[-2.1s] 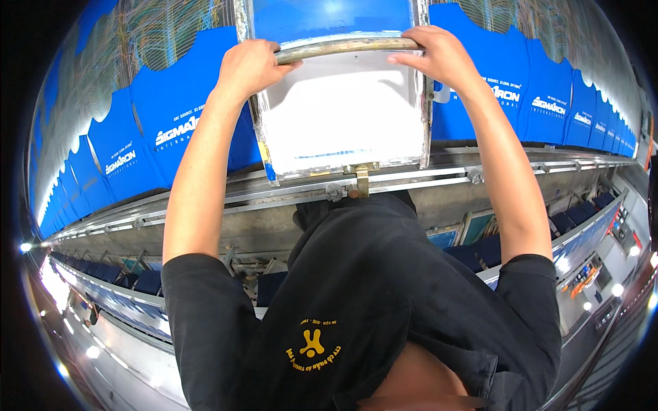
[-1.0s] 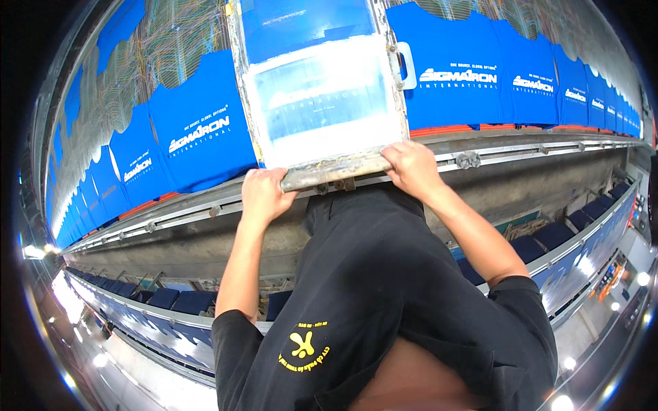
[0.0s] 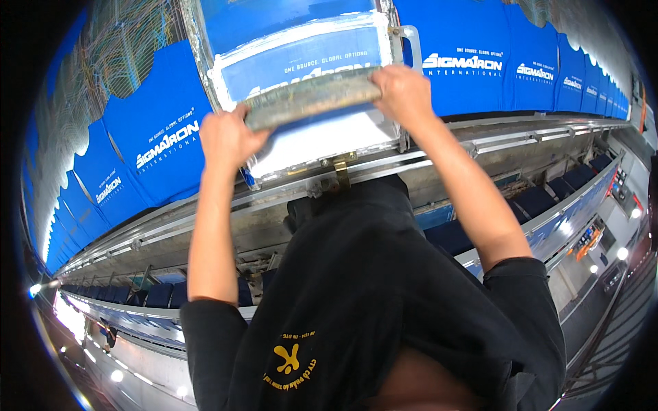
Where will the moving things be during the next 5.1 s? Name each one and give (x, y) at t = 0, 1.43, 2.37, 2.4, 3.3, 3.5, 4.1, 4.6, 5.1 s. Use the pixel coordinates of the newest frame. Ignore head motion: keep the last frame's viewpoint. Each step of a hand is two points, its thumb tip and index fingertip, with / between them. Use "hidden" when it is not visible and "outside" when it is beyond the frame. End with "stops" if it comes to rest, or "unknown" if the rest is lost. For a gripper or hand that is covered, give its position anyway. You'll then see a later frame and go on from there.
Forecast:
wooden squeegee: (311, 99) (318, 131) (297, 44) (297, 45) (322, 145) (313, 137) (314, 104) (308, 56) (333, 171)
left hand: (267, 127)/(245, 110) (275, 155)/(252, 140) (251, 71)/(221, 74) (252, 73)/(222, 75) (280, 169)/(263, 149) (315, 149)/(297, 133) (309, 123)/(282, 93) (288, 76)/(292, 53) (318, 195)/(324, 170)
right hand: (377, 91)/(374, 79) (374, 120)/(376, 112) (358, 41)/(375, 31) (358, 41)/(375, 32) (363, 150)/(377, 124) (372, 116)/(384, 92) (417, 21)/(414, 25) (415, 17)/(405, 28) (411, 13)/(406, 27)

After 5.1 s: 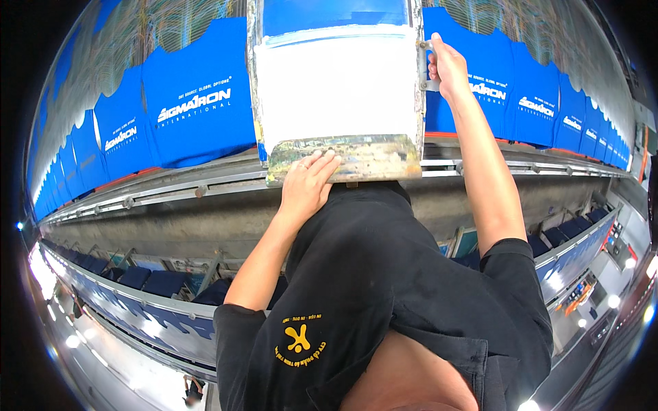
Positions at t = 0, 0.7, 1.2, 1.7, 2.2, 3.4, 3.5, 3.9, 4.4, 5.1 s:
wooden squeegee: (344, 159) (454, 77) (478, 100) (455, 86) (460, 130) (297, 108) (296, 113) (273, 102) (388, 90) (388, 75)
metal screen-printing frame: (335, 43) (516, 80) (529, 108) (523, 89) (532, 101) (398, 80) (396, 81) (365, 70) (357, 64) (362, 76)
left hand: (325, 181)/(337, 156) (432, 85)/(425, 91) (451, 85)/(454, 97) (431, 85)/(425, 83) (412, 141)/(421, 161) (272, 105)/(281, 102) (268, 110)/(276, 107) (242, 104)/(254, 102) (384, 108)/(359, 81) (316, 73)/(294, 59)
right hand: (433, 34)/(428, 47) (598, 162)/(592, 158) (587, 205)/(579, 203) (580, 167)/(575, 157) (581, 137)/(579, 125) (483, 115)/(478, 109) (477, 114)/(472, 109) (453, 98)/(453, 94) (459, 98)/(449, 91) (437, 100)/(461, 84)

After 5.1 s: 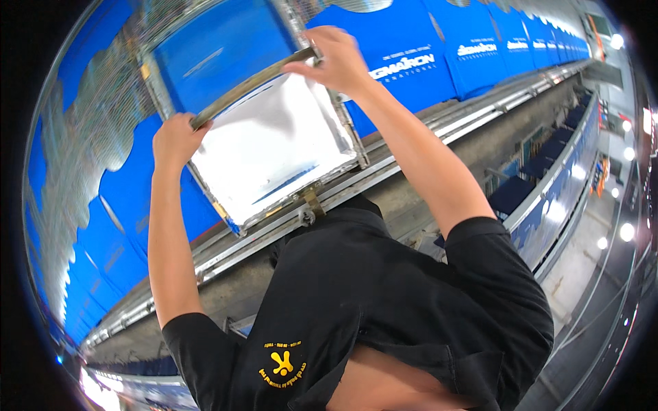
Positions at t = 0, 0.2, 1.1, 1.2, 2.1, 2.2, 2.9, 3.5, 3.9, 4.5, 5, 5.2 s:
wooden squeegee: (250, 84) (249, 90) (302, 195) (303, 199) (245, 102) (244, 109) (268, 139) (248, 94) (289, 173) (288, 175) (184, 218) (176, 228)
metal screen-printing frame: (247, 90) (247, 90) (247, 90) (247, 90) (247, 90) (247, 90) (247, 90) (247, 90) (247, 90) (236, 101) (158, 162) (151, 175)
left hand: (210, 120)/(195, 122) (218, 119)/(198, 122) (273, 226)/(259, 209) (272, 230)/(259, 213) (220, 130)/(200, 124) (225, 139)/(205, 132) (246, 169)/(225, 168) (223, 124)/(203, 127) (265, 198)/(243, 189) (280, 187)/(272, 173) (188, 224)/(177, 219) (178, 234)/(169, 224)
right hand: (292, 69)/(309, 40) (282, 85)/(296, 70) (350, 180)/(341, 169) (352, 184)/(346, 173) (286, 92)/(296, 82) (296, 94)/(299, 87) (313, 121)/(315, 111) (287, 81)/(296, 68) (331, 157)/(329, 142) (320, 47)/(325, 39) (209, 118)/(215, 109) (191, 137)/(200, 124)

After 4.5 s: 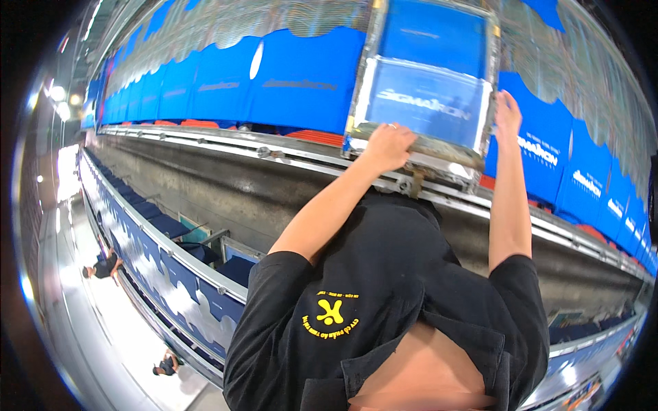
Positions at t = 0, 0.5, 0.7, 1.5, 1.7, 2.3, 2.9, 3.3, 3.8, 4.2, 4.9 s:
wooden squeegee: (422, 149) (313, 107) (294, 110) (304, 67) (308, 61) (287, 128) (307, 62) (303, 63) (295, 122) (285, 148) (307, 67)
metal screen-printing frame: (427, 74) (328, 59) (313, 63) (317, 66) (317, 68) (314, 65) (315, 62) (309, 62) stops
left hand: (409, 152)/(412, 137) (313, 114)/(305, 105) (293, 115)/(290, 104) (301, 74)/(303, 65) (303, 67)/(306, 57) (276, 134)/(283, 121) (294, 67)/(297, 57) (278, 70)/(272, 64) (268, 129)/(266, 113) (258, 154)/(257, 134) (283, 73)/(274, 67)
right hand: (496, 92)/(500, 91) (399, 67)/(405, 66) (374, 65)/(385, 66) (377, 68)/(387, 68) (378, 70)/(388, 69) (368, 65)/(383, 65) (369, 65)/(382, 66) (327, 73)/(342, 64) (331, 131)/(331, 121) (319, 164)/(320, 148) (332, 72)/(348, 68)

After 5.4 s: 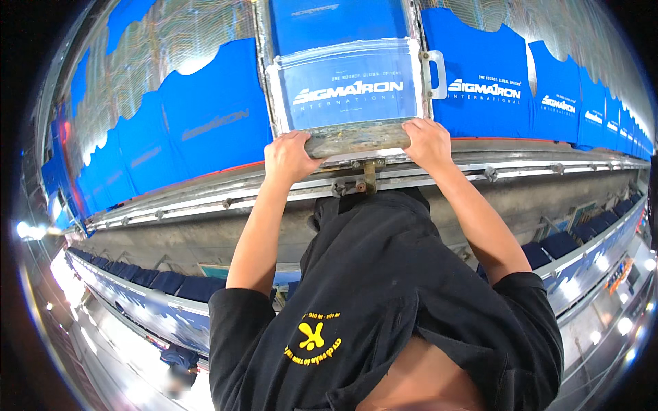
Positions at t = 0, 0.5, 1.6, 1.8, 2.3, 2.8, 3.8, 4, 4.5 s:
wooden squeegee: (357, 139) (349, 55) (350, 142) (353, 130) (375, 118) (370, 127) (372, 119) (381, 128) (378, 126)
left hand: (328, 153)/(308, 135) (317, 75)/(291, 74) (326, 147)/(310, 134) (312, 194)/(312, 189) (283, 237)/(289, 242) (245, 206)/(246, 207) (60, 282)/(54, 265) (59, 280)/(55, 262) unknown
right hand: (403, 139)/(406, 127) (387, 63)/(404, 55) (394, 146)/(409, 118) (397, 144)/(409, 117) (421, 132)/(419, 119) (404, 135)/(396, 120) (419, 132)/(410, 120) (421, 133)/(410, 120) (413, 133)/(403, 119)

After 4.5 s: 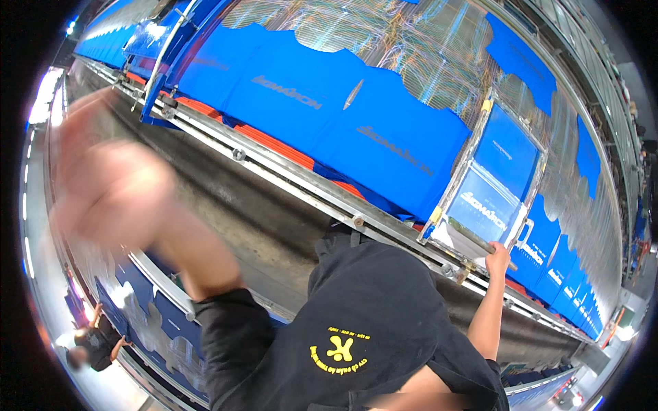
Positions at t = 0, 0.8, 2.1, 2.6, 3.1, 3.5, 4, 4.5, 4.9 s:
wooden squeegee: (473, 239) (472, 245) (478, 237) (466, 233) (474, 244) (483, 231) (477, 236) (506, 199) (505, 196)
metal screen-printing frame: (493, 183) (493, 183) (493, 183) (493, 183) (493, 183) (493, 183) (493, 183) (476, 183) (486, 185)
right hand: (494, 256)/(491, 244) (493, 261)/(490, 248) (499, 249)/(498, 241) (486, 244)/(485, 237) (484, 253)/(484, 245) (485, 244)/(493, 242) (492, 239)/(494, 236) (526, 219)/(523, 219) (534, 217)/(530, 217)

